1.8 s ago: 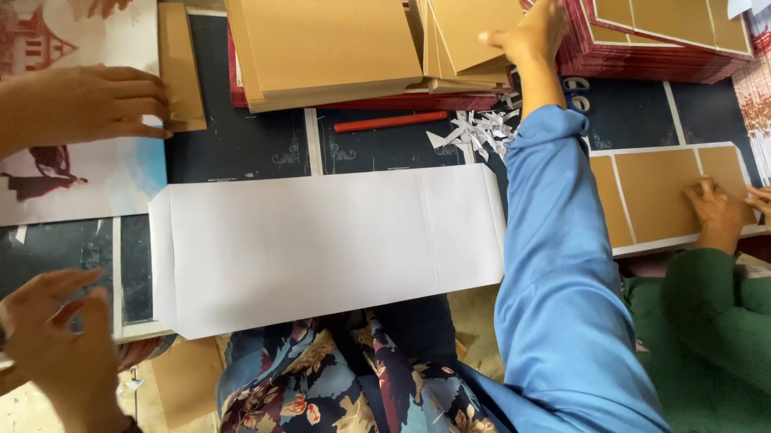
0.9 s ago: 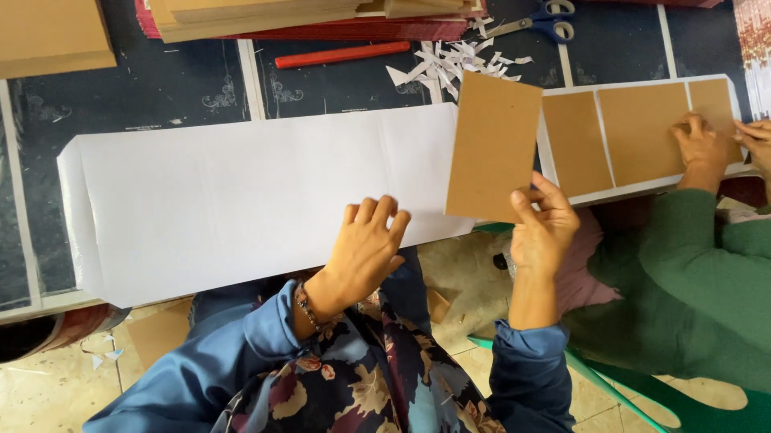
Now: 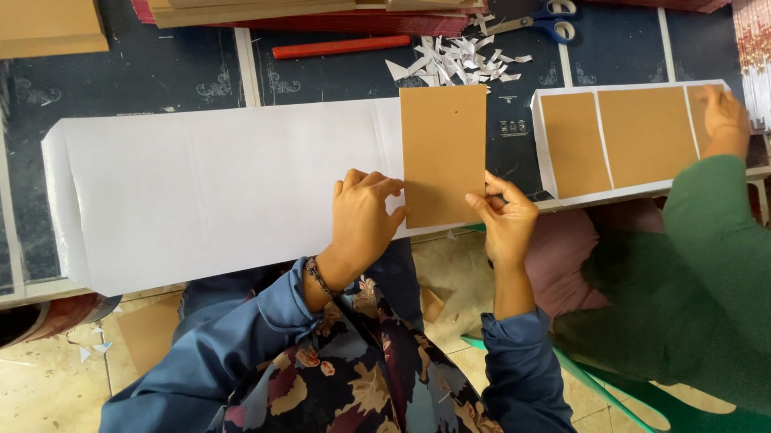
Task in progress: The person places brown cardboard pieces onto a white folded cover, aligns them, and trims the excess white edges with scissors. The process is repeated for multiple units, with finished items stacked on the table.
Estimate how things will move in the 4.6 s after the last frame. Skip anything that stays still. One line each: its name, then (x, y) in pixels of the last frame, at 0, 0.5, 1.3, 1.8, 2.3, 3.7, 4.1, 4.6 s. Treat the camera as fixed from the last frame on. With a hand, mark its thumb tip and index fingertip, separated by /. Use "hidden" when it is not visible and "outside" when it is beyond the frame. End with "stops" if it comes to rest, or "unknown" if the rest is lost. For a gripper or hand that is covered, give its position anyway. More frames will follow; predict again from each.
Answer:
small brown cardboard piece: (443, 156) (431, 160) (429, 159) (424, 161) stops
left hand: (403, 211)/(401, 191) (392, 215)/(391, 192) (392, 214)/(389, 193) (387, 214)/(388, 191) (381, 206)/(388, 194) (380, 206)/(383, 188) (379, 203)/(384, 194) (382, 194)/(386, 198)
right hand: (470, 195)/(489, 173) (453, 195)/(469, 174) (451, 195)/(468, 174) (447, 194)/(463, 171) (448, 195)/(463, 173) (459, 188)/(461, 170) stops

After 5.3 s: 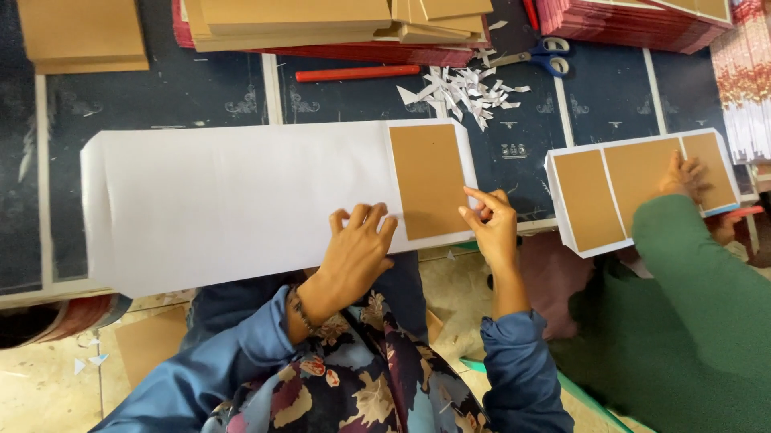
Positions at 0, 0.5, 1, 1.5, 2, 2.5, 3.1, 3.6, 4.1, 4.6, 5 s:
large brown cardboard piece: (295, 6) (295, 6) outside outside (267, 51) (321, 182) (314, 187) (304, 191) (302, 193) (301, 193) (303, 199)
left hand: (382, 259)/(388, 227) (277, 106)/(269, 81) (230, 29)/outside (228, 8)/(208, 11) (178, 99)/(162, 65) (224, 245)/(223, 216) (227, 249)/(228, 226) (227, 247)/(225, 223) (225, 246)/(223, 221) (223, 248)/(221, 223) (221, 251)/(219, 223)
right hand: (460, 211)/(467, 189) (473, 207)/(481, 194) (477, 203)/(483, 191) (475, 203)/(483, 190) (447, 188)/(449, 170) (401, 214)/(414, 184) (391, 214)/(402, 185) (391, 213)/(392, 189) (391, 217)/(389, 193) (390, 218)/(389, 193) (390, 219)/(392, 185)

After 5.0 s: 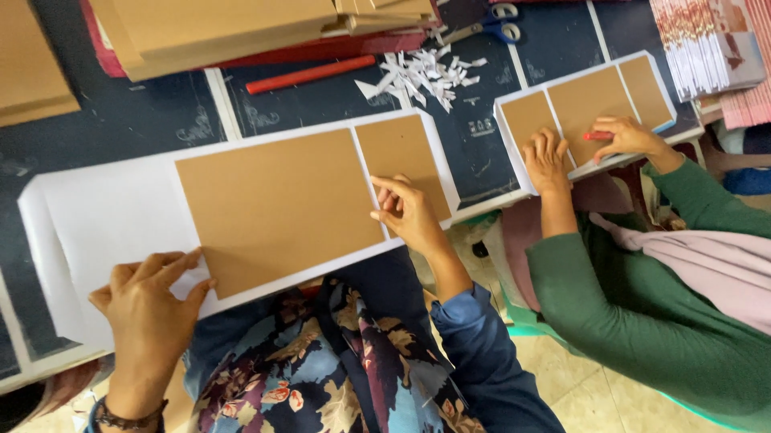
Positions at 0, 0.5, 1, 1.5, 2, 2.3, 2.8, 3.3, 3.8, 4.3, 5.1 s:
medium brown cardboard piece: (29, 54) (29, 54) (29, 54) (29, 54) (29, 54) (29, 54) (29, 54) outside outside (132, 204) (125, 250)
left hand: (206, 281)/(198, 253) (204, 279)/(202, 255) (200, 285)/(204, 257) (217, 282)/(216, 255) (210, 284)/(207, 257) (212, 282)/(207, 256) (210, 287)/(209, 263) outside outside (104, 326)/(67, 300) (99, 317)/(76, 299)
right hand: (372, 213)/(368, 179) (373, 213)/(364, 184) (372, 212)/(365, 184) (381, 202)/(373, 180) (378, 207)/(367, 181) (378, 207)/(368, 182) (375, 208)/(369, 183) (392, 192)/(392, 177) (345, 204)/(342, 182) (226, 254)/(230, 224) (205, 281)/(202, 256)

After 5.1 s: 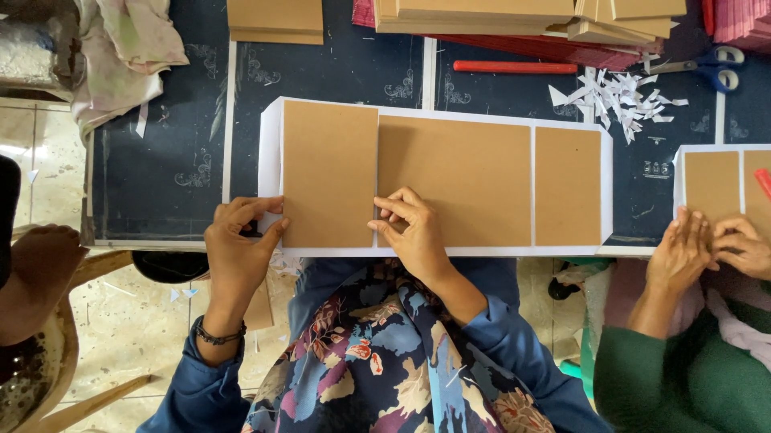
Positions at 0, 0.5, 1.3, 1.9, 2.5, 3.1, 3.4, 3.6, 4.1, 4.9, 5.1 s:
medium brown cardboard piece: (330, 174) (329, 174) (329, 178) (328, 180) (327, 179) (331, 182) (343, 188) stops
left hand: (290, 222)/(282, 201) (290, 223)/(282, 201) (290, 225)/(282, 202) (275, 220)/(280, 198) (280, 220)/(281, 194) (281, 223)/(280, 193) (347, 248)/(351, 219) (380, 256)/(378, 221) (378, 251)/(375, 222) (373, 258)/(377, 234) (383, 268)/(385, 240)
right hand: (367, 224)/(372, 201) (367, 223)/(372, 200) (369, 221)/(370, 192) (377, 216)/(370, 194) (376, 227)/(371, 193) (378, 225)/(374, 190) (495, 230)/(503, 201) (527, 246)/(537, 214) (523, 249)/(529, 217) (558, 228)/(562, 220) (575, 222)/(569, 219)

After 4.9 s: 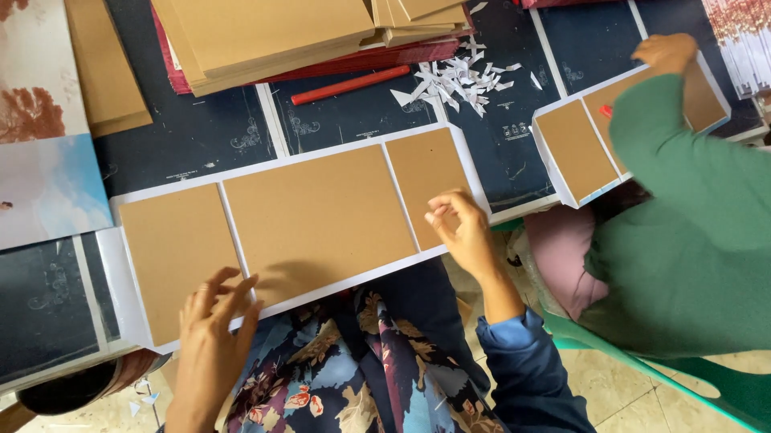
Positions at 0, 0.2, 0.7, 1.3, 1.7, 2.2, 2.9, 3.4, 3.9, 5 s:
white paper cover: (301, 226) (301, 226) (301, 226) (300, 223) (301, 244) (305, 245) (345, 241) (334, 242) (314, 238) (279, 108)
small brown cardboard piece: (431, 188) (431, 188) (431, 188) (434, 186) (432, 201) (438, 204) (469, 207) (468, 202) (455, 201) (420, 190)
large brown cardboard piece: (319, 223) (319, 223) (319, 223) (318, 221) (319, 239) (322, 240) (355, 237) (351, 238) (337, 234) (298, 111)
medium brown cardboard piece: (183, 262) (183, 262) (183, 262) (183, 260) (176, 283) (179, 279) (222, 269) (217, 273) (200, 268) (178, 39)
left hand: (260, 307)/(257, 282) (271, 313)/(266, 285) (195, 341)/(209, 343) (151, 322)/(145, 334) (148, 346)/(149, 334) (126, 297)/(122, 282) (171, 242)/(174, 220) (161, 262)/(157, 226) (145, 297)/(142, 261) (371, 229)/(370, 222)
right hand: (430, 215)/(430, 207) (446, 204)/(441, 203) (479, 219)/(481, 202) (488, 221)/(497, 226) (484, 239)/(488, 232) (480, 232)/(488, 228) (492, 246)/(493, 229) (486, 252)/(494, 228) (473, 246)/(475, 234) (476, 229)/(436, 253)

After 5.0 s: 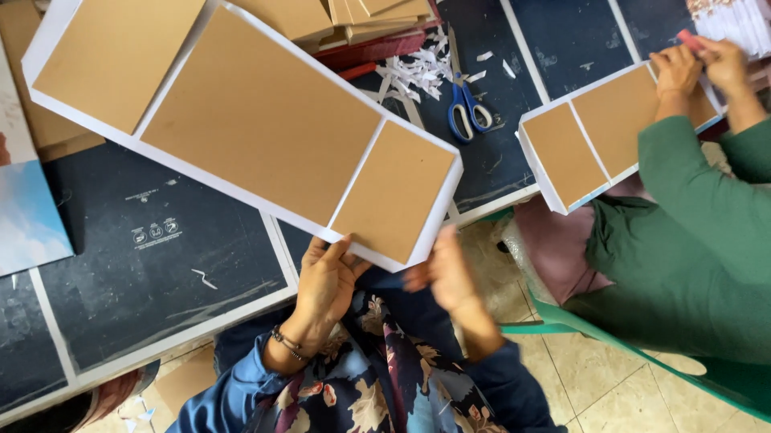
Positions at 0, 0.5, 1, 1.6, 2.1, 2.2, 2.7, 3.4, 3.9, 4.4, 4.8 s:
white paper cover: (241, 118) (241, 126) (243, 161) (236, 167) (225, 168) (225, 168) (225, 168) (225, 168) (222, 166) (227, 174) (226, 176)
small brown cardboard piece: (394, 192) (387, 205) (389, 236) (382, 237) (378, 241) (378, 241) (378, 241) (378, 241) (373, 235) (370, 251) (369, 254)
large brown cardboard piece: (259, 120) (255, 132) (261, 172) (250, 172) (235, 169) (235, 169) (235, 169) (235, 169) (238, 173) (239, 179) (238, 181)
medium brown cardboard piece: (120, 54) (120, 63) (127, 102) (119, 110) (108, 111) (108, 111) (108, 111) (108, 111) (102, 126) (122, 118) (124, 120)
blue-handled scissors: (459, 87) (469, 77) (465, 145) (502, 165) (487, 169) (484, 168) (492, 158) (483, 225) (468, 272) (463, 272) (458, 263)
white paper scrap: hidden hidden (451, 121) (484, 144) (462, 151) (458, 152) (425, 90) hidden hidden hidden hidden
left hand: (346, 236)/(345, 228) (350, 246)/(343, 235) (364, 284)/(366, 284) (385, 282)/(380, 270) (414, 229)/(413, 222) (431, 177)/(430, 155) (411, 96)/(424, 93) (395, 175)/(399, 177) (373, 296)/(378, 288) (378, 307)/(375, 290) (378, 309)/(377, 295)
right hand: (454, 229)/(416, 254) (483, 118)/(484, 114) (492, 182)/(504, 170) (505, 207)/(527, 185) (496, 214)/(525, 182) (493, 214)/(523, 180) (495, 201)/(529, 175) (476, 256)/(485, 250) (471, 298)/(466, 300) (477, 306)/(461, 304) (472, 294)/(459, 294)

